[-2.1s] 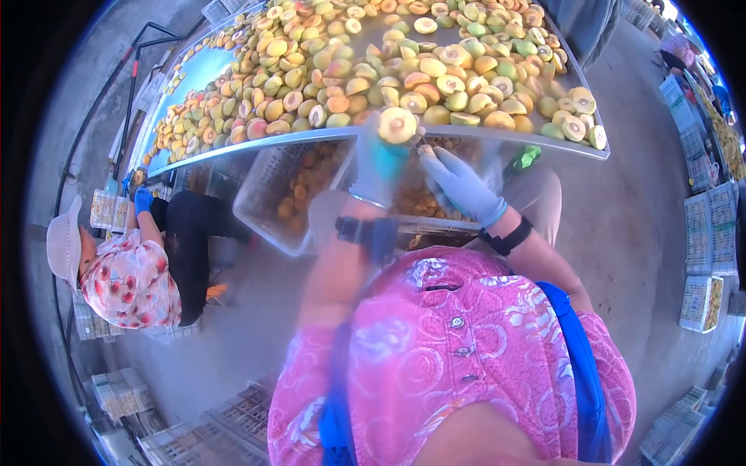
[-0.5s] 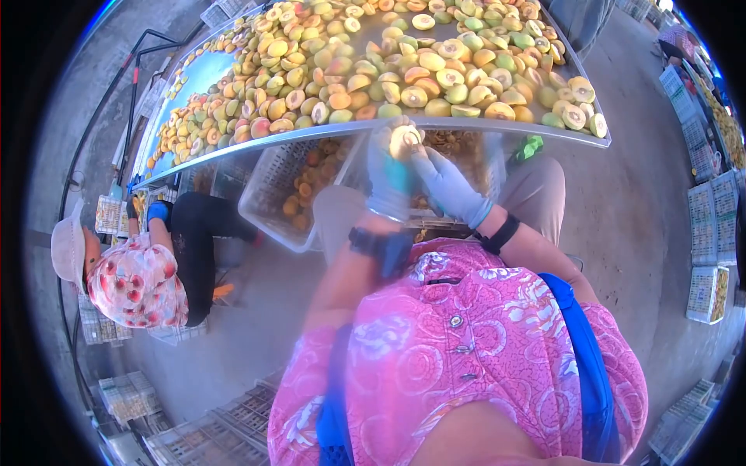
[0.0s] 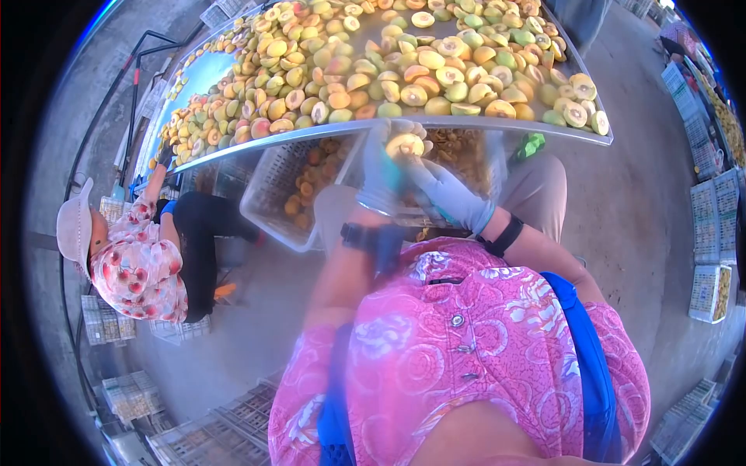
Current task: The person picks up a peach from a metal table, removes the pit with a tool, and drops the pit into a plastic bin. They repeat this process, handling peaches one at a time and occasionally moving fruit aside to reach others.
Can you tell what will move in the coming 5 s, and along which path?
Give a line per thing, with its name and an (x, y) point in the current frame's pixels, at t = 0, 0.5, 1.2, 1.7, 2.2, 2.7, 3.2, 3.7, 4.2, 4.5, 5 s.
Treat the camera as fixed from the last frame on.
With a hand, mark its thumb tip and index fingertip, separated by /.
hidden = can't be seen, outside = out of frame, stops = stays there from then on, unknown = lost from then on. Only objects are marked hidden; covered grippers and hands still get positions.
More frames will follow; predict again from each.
metal pitting tool: (408, 156) hidden hidden (440, 144) (440, 140) (444, 129) (443, 138) (439, 145) (447, 137) (448, 134) (441, 143)
peach half: (404, 147) (415, 162) (410, 164) (339, 133) hidden hidden hidden hidden hidden hidden hidden
peach half: hidden hidden hidden hidden hidden (413, 105) (423, 126) (430, 134) (418, 136) stops
left hand: (388, 126)/(409, 126) (402, 124)/(419, 148) (403, 131)/(419, 154) (326, 110)/(332, 110) (405, 114)/(378, 104) (409, 115)/(411, 93) (419, 121)/(420, 111) (409, 125)/(427, 122) (393, 120)/(425, 123) (398, 119)/(431, 125) (389, 123)/(421, 127)
right hand: (413, 166)/(401, 174) (413, 178)/(400, 188) (417, 178)/(416, 200) (448, 150)/(442, 161) (446, 141)/(450, 158) (464, 133)/(441, 142) (445, 148)/(436, 155) (440, 156)/(441, 159) (452, 141)/(437, 154) (460, 135)/(449, 154) (446, 151)/(434, 162)

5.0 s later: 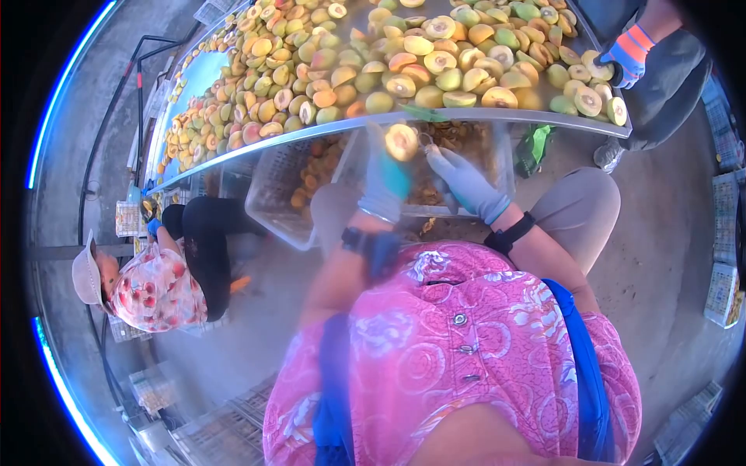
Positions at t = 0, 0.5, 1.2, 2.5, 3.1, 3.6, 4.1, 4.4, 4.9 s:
metal pitting tool: (428, 143) (425, 152) (419, 157) (430, 163) (459, 145) (470, 160) (438, 186) (436, 188) (432, 194)
peach half: (401, 142) (414, 146) (414, 148) (358, 147) hidden hidden hidden (288, 316) (301, 313)
left hand: (368, 126)/(407, 125) (405, 136)/(424, 140) (387, 127)/(415, 124) (323, 128)/(355, 124) (304, 111)/(297, 115) (283, 113)/(285, 112) (221, 169)/(227, 164) (248, 294)/(250, 294) (322, 310)/(314, 312)
right hand: (432, 154)/(422, 164) (426, 163)/(427, 164) (423, 166)/(415, 173) (438, 165)/(428, 181) (459, 151)/(463, 156) (471, 164)/(474, 164) (436, 187)/(439, 185) (443, 183)/(449, 181) (439, 194)/(449, 193)

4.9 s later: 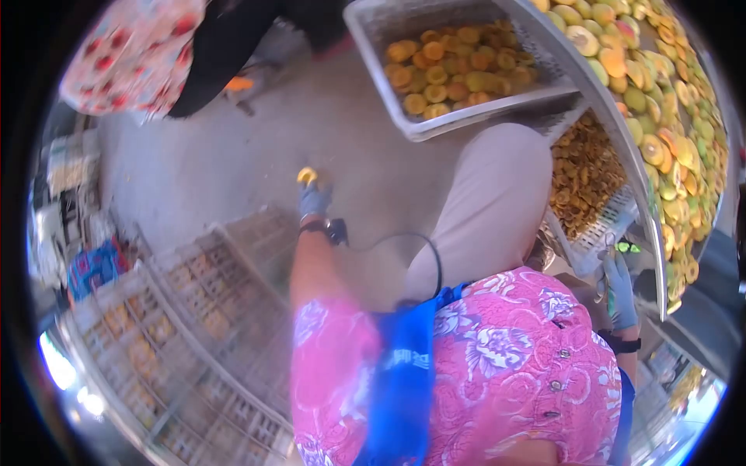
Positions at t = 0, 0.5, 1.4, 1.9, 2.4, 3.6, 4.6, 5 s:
metal pitting tool: (606, 251) (606, 256) (607, 249) (634, 252) (639, 288) (659, 286) (648, 270) (653, 291)
peach half: (307, 177) (305, 184) (467, 49) hidden hidden hidden hidden hidden
peach half: hidden hidden hidden hidden (631, 71) (662, 263) (654, 259) (661, 284)
left hand: (330, 185)/(315, 179) (327, 189)/(317, 178) (432, 81)/(433, 63) (584, 46)/(591, 21) (639, 84)/(628, 57) (670, 244)/(673, 248) (673, 237)/(665, 245) (687, 259)/(663, 275)
right hand: (608, 255)/(602, 251) (607, 258)/(600, 259) (605, 256)/(598, 267) (632, 261)/(621, 263) (636, 295)/(625, 293) (656, 300)/(642, 280) (648, 289)/(630, 262) (650, 301)/(633, 298)

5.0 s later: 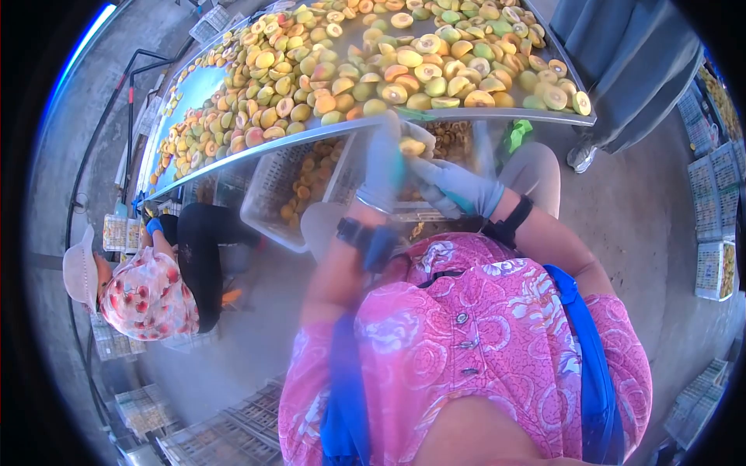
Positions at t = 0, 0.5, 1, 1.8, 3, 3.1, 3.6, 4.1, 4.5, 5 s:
metal pitting tool: (408, 160) (419, 158) (428, 158) (399, 144) (402, 151) (401, 152) (402, 158) (404, 165) hidden hidden
peach half: (411, 147) (397, 141) hidden hidden hidden hidden hidden hidden hidden hidden
peach half: (331, 118) (331, 118) (295, 125) (346, 112) (393, 140) (394, 141) (398, 146) (403, 149) (403, 158) (398, 155)
left hand: (386, 116)/(420, 139) (369, 118)/(408, 126) (325, 123)/(308, 120) (355, 116)/(349, 106) (360, 124)/(392, 123) (360, 121)/(392, 124) (367, 123)/(401, 129) (373, 125)/(402, 134) (377, 125)/(408, 146) (373, 126)/(396, 142)
right hand: (416, 165)/(410, 183) (421, 154)/(423, 178) (435, 159)/(431, 175) (406, 148)/(405, 168) (402, 157)/(397, 169) (405, 157)/(396, 175) (407, 164)/(397, 180) (405, 165)/(397, 187) (407, 173)/(405, 194) (409, 167)/(404, 188)

